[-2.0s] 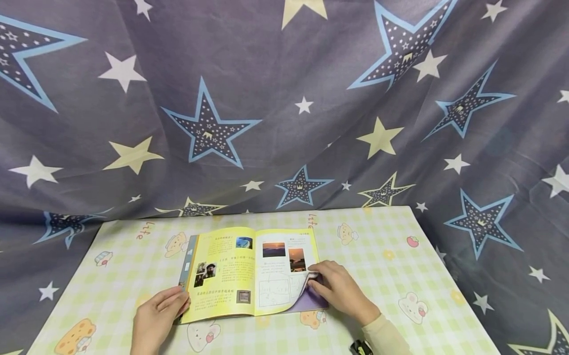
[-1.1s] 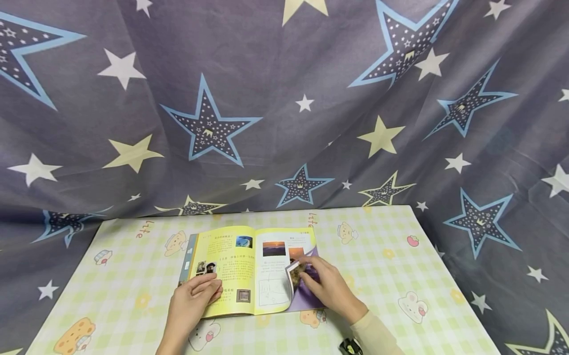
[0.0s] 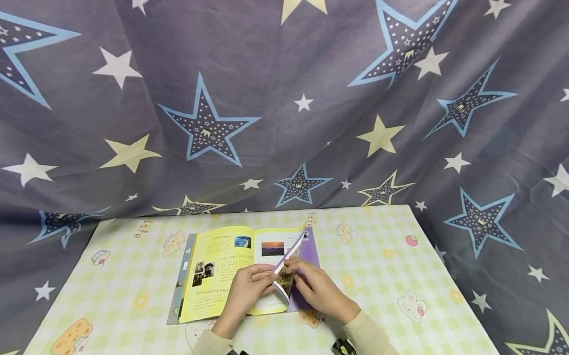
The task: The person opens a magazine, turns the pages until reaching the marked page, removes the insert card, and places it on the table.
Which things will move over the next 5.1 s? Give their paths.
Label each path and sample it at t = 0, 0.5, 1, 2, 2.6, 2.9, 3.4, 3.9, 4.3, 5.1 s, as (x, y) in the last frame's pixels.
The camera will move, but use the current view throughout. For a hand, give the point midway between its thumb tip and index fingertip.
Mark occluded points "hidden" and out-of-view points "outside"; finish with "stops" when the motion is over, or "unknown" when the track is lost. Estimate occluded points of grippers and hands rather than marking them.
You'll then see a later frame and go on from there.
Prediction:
left hand: (269, 268) (244, 270) (197, 280) (176, 298) (181, 290) (190, 283) (216, 275) (263, 265) (270, 265) (214, 272)
right hand: (284, 272) (291, 268) (294, 290) (298, 284) (300, 271) (298, 269) (294, 269) (287, 269) (286, 270) (293, 289)

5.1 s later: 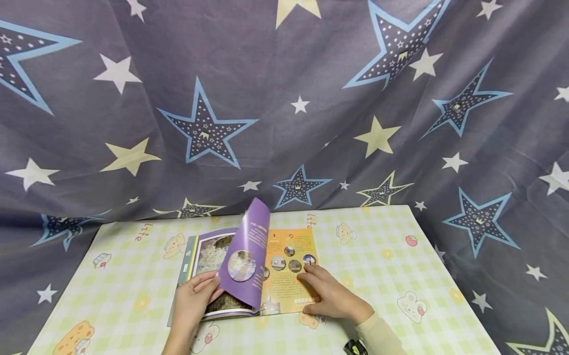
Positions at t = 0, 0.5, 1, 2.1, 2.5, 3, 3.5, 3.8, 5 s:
left hand: (214, 274) (181, 289) (175, 304) (193, 285) (213, 277) (252, 273) (264, 270) (258, 269) (174, 295)
right hand: (293, 290) (293, 294) (297, 296) (298, 270) (293, 267) (284, 271) (281, 272) (285, 269) (291, 295)

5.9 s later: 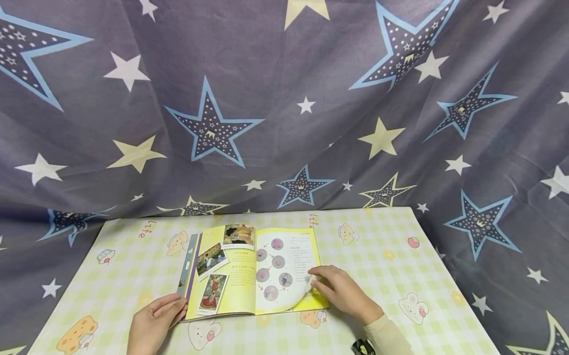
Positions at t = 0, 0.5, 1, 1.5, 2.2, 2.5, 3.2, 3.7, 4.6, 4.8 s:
left hand: (178, 296) (192, 284) (218, 273) (256, 265) (273, 266) (263, 265) (202, 274) (179, 295) (178, 295) (179, 290)
right hand: (302, 276) (303, 272) (299, 268) (292, 268) (289, 270) (294, 266) (295, 293) (296, 294) (302, 274) (301, 271)

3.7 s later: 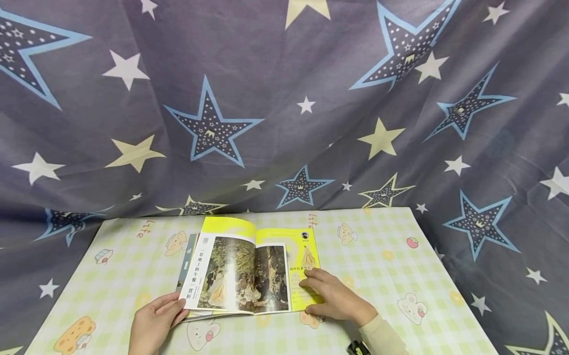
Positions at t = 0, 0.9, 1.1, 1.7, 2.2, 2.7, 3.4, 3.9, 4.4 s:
left hand: (178, 295) (176, 295) (178, 290) (212, 277) (251, 268) (272, 264) (242, 264) (197, 272) (177, 291)
right hand: (295, 294) (302, 274) (300, 271) (293, 268) (287, 269) (286, 270) (294, 272) (294, 285) (294, 292)

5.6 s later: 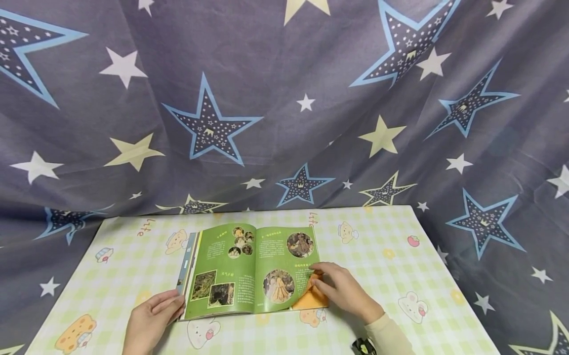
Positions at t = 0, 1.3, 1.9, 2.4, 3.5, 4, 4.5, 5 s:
left hand: (176, 293) (222, 270) (268, 264) (266, 265) (187, 282) (176, 293) (174, 289) (185, 281)
right hand: (302, 273) (295, 265) (287, 268) (290, 269) (294, 293) (296, 292) (301, 283) (302, 271)

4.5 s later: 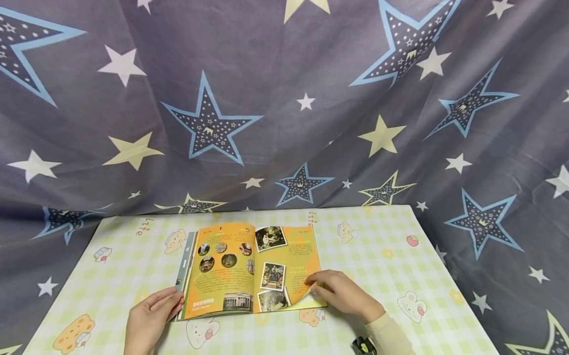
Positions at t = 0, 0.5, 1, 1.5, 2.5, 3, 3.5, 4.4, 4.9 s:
left hand: (173, 289) (184, 281) (209, 274) (236, 269) (261, 266) (220, 269) (183, 283) (175, 294) (169, 292)
right hand: (300, 282) (302, 271) (297, 268) (293, 264) (285, 268) (290, 280) (291, 290) (293, 289) (299, 275)

